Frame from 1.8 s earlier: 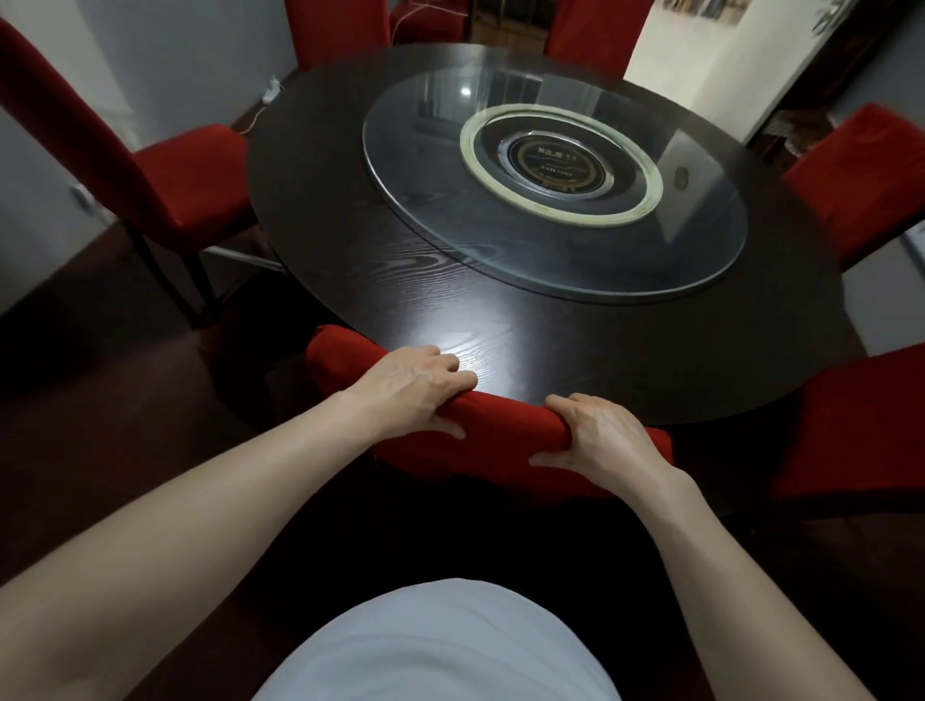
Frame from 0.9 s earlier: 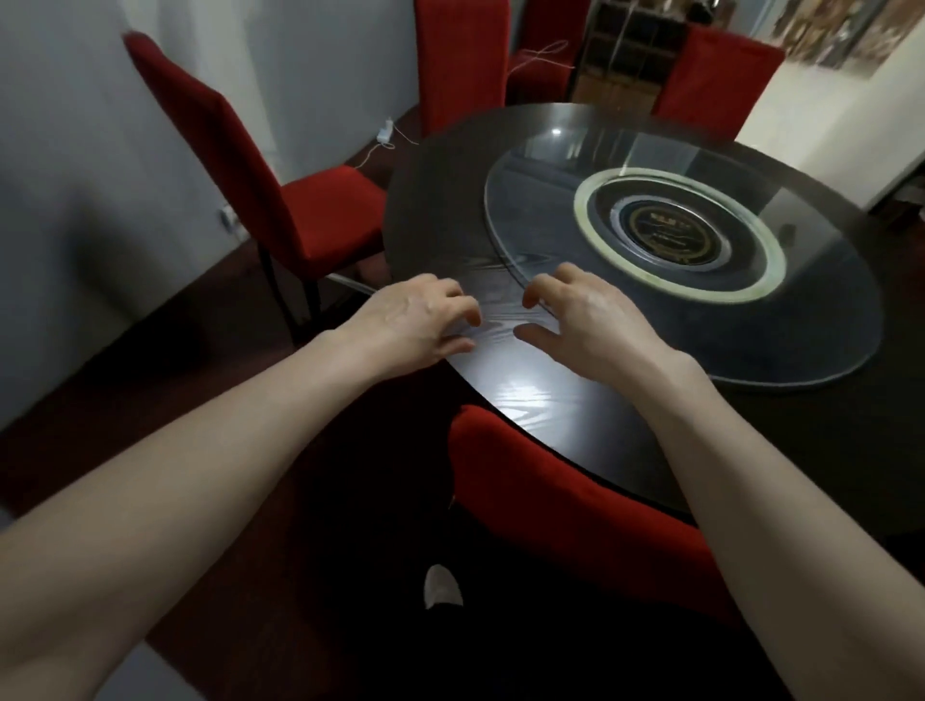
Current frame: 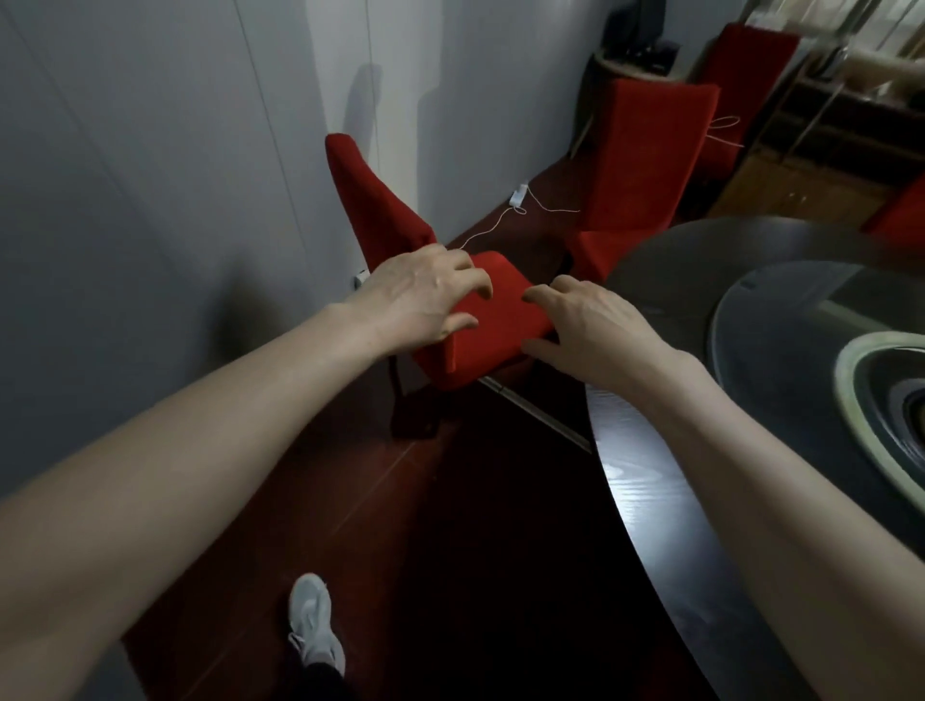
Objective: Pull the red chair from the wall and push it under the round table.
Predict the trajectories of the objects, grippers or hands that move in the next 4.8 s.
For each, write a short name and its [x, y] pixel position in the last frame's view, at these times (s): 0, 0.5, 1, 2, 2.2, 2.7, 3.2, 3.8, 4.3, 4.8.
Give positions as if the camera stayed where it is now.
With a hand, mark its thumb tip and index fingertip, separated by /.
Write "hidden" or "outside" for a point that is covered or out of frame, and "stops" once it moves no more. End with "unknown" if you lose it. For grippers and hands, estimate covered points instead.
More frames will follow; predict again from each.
red covered dining chair: [419, 253] [419, 253] [420, 271] [427, 309] [434, 321] [448, 352] [464, 366] [498, 362] [527, 377] [529, 393]
left hand: [476, 322]/[485, 285] [341, 214]/[367, 175] [354, 190]/[388, 161] [352, 189]/[367, 193] [353, 191]/[367, 196] [385, 197]/[398, 204] [411, 200]/[425, 209] [446, 197]/[464, 204] [480, 205]/[500, 212] [493, 211]/[511, 219]
right hand: [520, 342]/[524, 288] [389, 236]/[407, 192] [371, 213]/[401, 204] [370, 221]/[383, 218] [361, 224]/[374, 219] [365, 228]/[382, 224] [389, 227]/[403, 223] [430, 225]/[445, 222] [470, 236]/[484, 230] [472, 247]/[487, 239]

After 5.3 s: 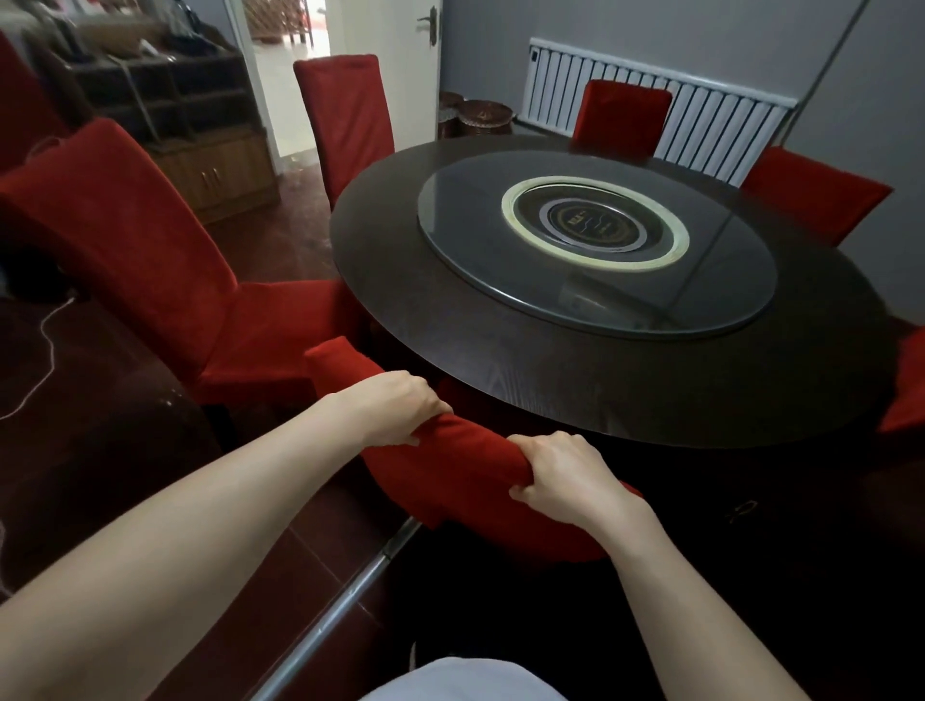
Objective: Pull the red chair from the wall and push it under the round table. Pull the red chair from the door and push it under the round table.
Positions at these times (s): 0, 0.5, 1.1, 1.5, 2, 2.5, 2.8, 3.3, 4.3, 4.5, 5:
red covered dining chair: [470, 470] [443, 464] outside stops
red covered dining chair: [166, 289] [166, 289] [166, 289] [166, 289] [166, 289] [166, 289] [169, 286] [191, 293] [222, 281] [245, 278] [296, 284]
left hand: [422, 437]/[453, 405] [406, 441]/[430, 403] [323, 293]/[331, 275] [93, 200]/[107, 180] outside [46, 113]/[79, 111] [109, 139]/[135, 144] [51, 140]/[108, 161] [88, 156]/[112, 159] [121, 158]/[141, 158] [189, 167]/[212, 169]
right hand: [508, 485]/[503, 458] [471, 485]/[488, 453] [346, 273]/[353, 255] [139, 190]/[140, 159] [15, 146]/[23, 123] [85, 140]/[100, 127] [127, 163]/[153, 160] [102, 167]/[120, 183] [70, 178]/[91, 170] [104, 180]/[121, 170] [187, 189]/[208, 180]

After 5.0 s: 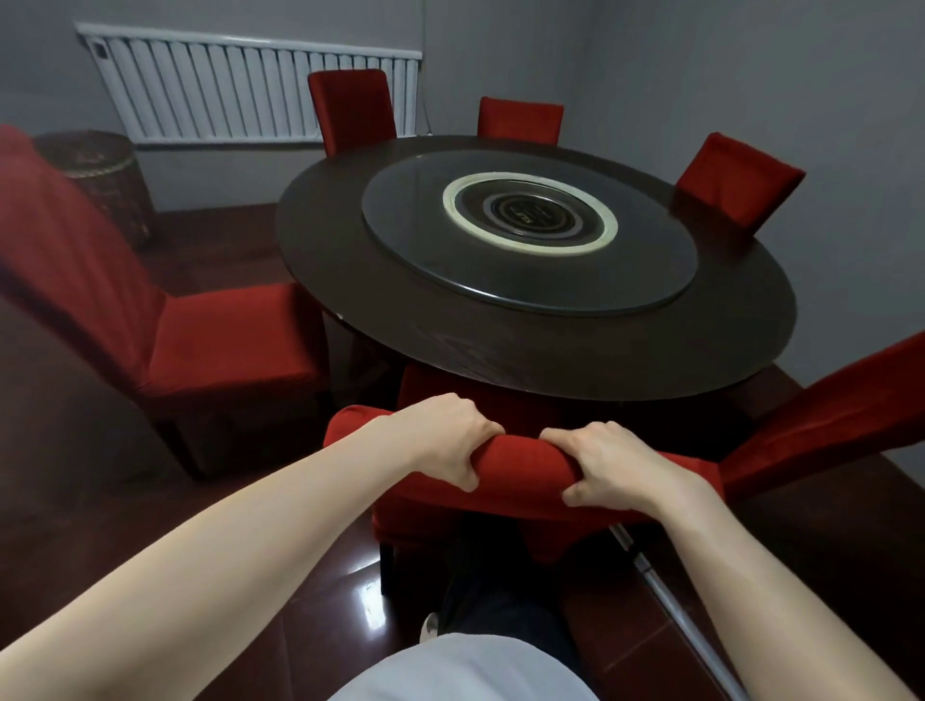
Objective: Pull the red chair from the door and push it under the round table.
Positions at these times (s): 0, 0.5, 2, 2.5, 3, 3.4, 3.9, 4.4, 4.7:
red covered dining chair: [513, 477] [509, 486] [361, 390] stops
left hand: [479, 479]/[494, 443] [500, 483]/[517, 425] outside outside outside outside outside/[10, 130] outside outside
right hand: [558, 495]/[540, 455] [548, 493]/[553, 443] [18, 313]/[19, 243] outside outside outside outside/[11, 157] outside outside

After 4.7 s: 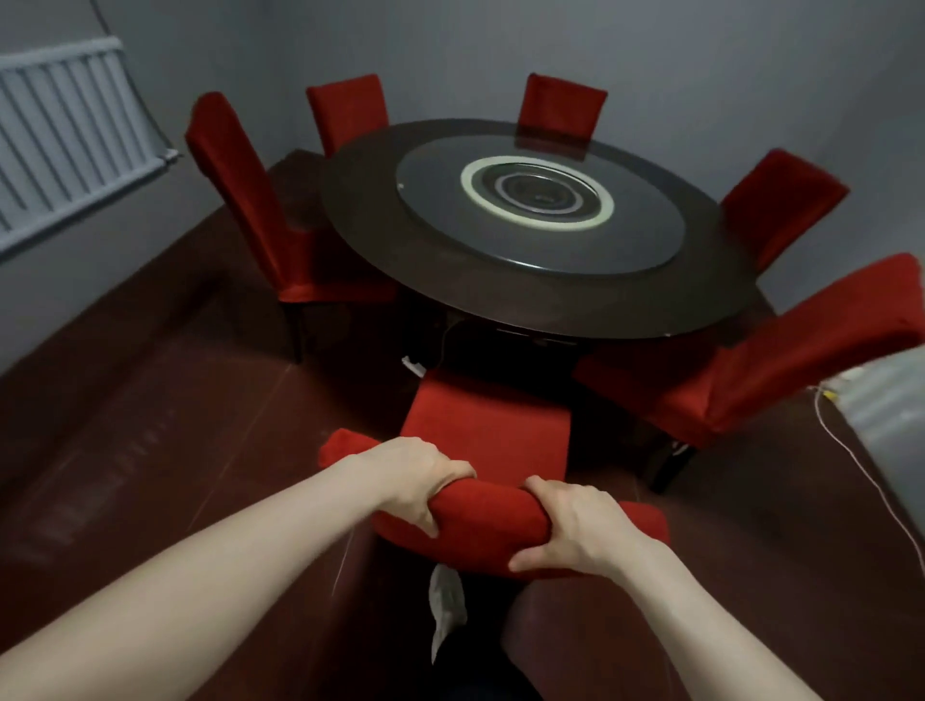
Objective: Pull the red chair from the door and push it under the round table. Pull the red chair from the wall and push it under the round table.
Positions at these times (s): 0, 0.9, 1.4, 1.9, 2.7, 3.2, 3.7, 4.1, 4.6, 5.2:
red covered dining chair: [491, 506] [486, 460] [486, 405] [491, 370] [497, 339] [492, 336] [505, 331] [507, 332] [214, 85] [214, 85]
left hand: [438, 533]/[474, 476] [435, 442]/[464, 421] [449, 361]/[474, 346] [463, 328]/[485, 312] [468, 296]/[490, 282] [470, 281]/[495, 272] [482, 280]/[507, 273] [493, 293]/[495, 279] [428, 171]/[429, 169] [206, 107]/[210, 97]
right hand: [505, 562]/[520, 501] [510, 474]/[511, 444] [507, 390]/[506, 367] [519, 347]/[514, 325] [520, 311]/[523, 294] [510, 310]/[526, 292] [523, 308]/[539, 289] [515, 282]/[525, 288] [447, 172]/[450, 164] [235, 108]/[236, 92]

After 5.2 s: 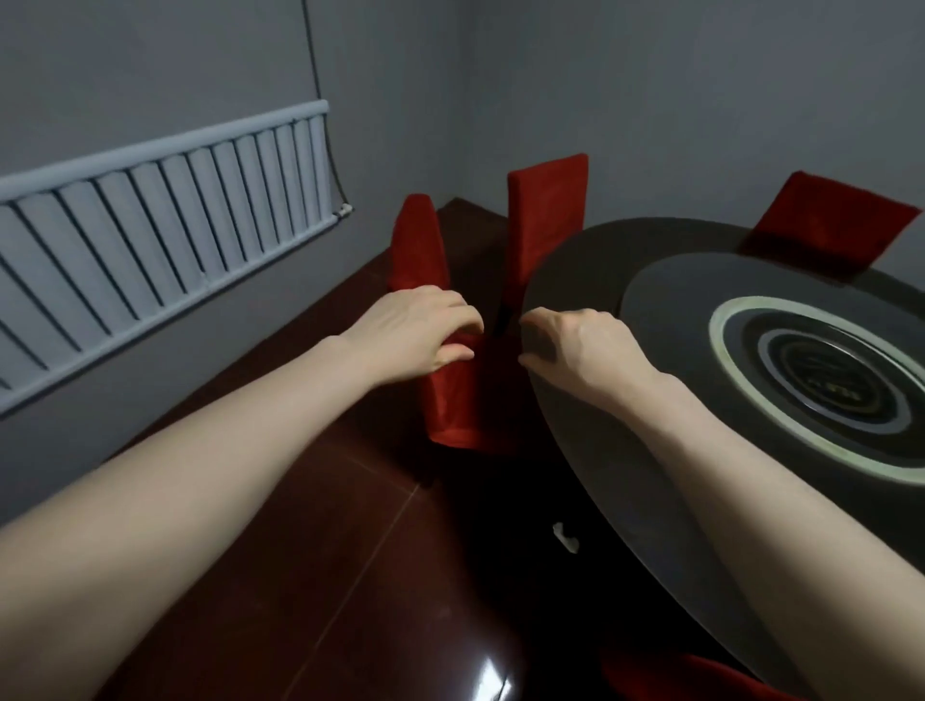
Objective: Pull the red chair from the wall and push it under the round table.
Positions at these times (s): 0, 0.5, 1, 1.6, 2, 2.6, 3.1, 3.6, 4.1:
red covered dining chair: [441, 325] [441, 325] [441, 325] [443, 315] [446, 325] [449, 335] [467, 357] [480, 349] [484, 353]
left hand: [473, 352]/[478, 324] [371, 275]/[388, 247] [385, 209]/[412, 185] [391, 240]/[430, 232] [391, 244]/[429, 242] [404, 245]/[429, 245] [418, 268]/[452, 260] [437, 256]/[470, 256] [438, 259]/[472, 259]
right hand: [518, 354]/[520, 317] [406, 273]/[415, 254] [405, 213]/[418, 207] [390, 253]/[428, 258] [392, 269]/[423, 266] [401, 268]/[429, 272] [425, 298]/[458, 304] [441, 286]/[468, 291] [446, 294]/[475, 296]

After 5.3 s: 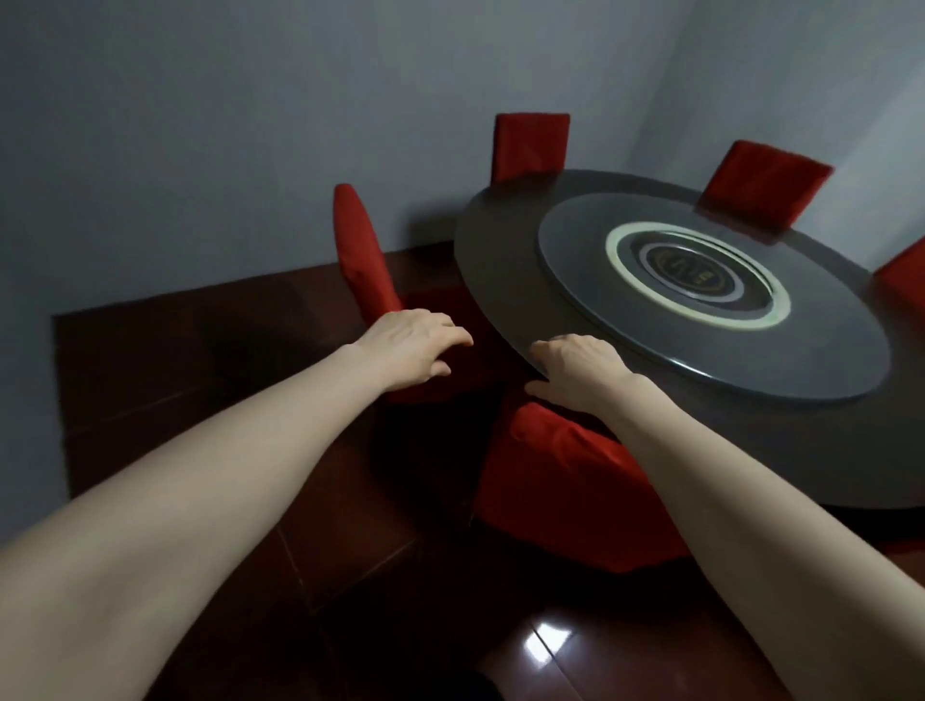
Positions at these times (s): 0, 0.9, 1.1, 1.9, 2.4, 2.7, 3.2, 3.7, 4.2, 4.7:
red covered dining chair: [379, 282] [379, 282] [379, 282] [374, 264] [373, 269] [370, 264] [385, 246] [381, 243] [375, 233] [365, 209]
left hand: [450, 367]/[472, 334] [290, 207]/[308, 180] [294, 196]/[316, 171] [330, 214]/[361, 209] [341, 227]/[367, 222] [345, 227]/[368, 223] [369, 215]/[390, 212] [364, 225]/[386, 222] [361, 227]/[388, 221] [379, 182]/[401, 184]
right hand: [528, 384]/[537, 361] [342, 216]/[353, 200] [346, 204]/[361, 192] [335, 245]/[367, 237] [341, 255]/[372, 247] [343, 255]/[372, 246] [366, 247]/[393, 237] [362, 256]/[391, 244] [361, 256]/[391, 243] [385, 190]/[405, 200]

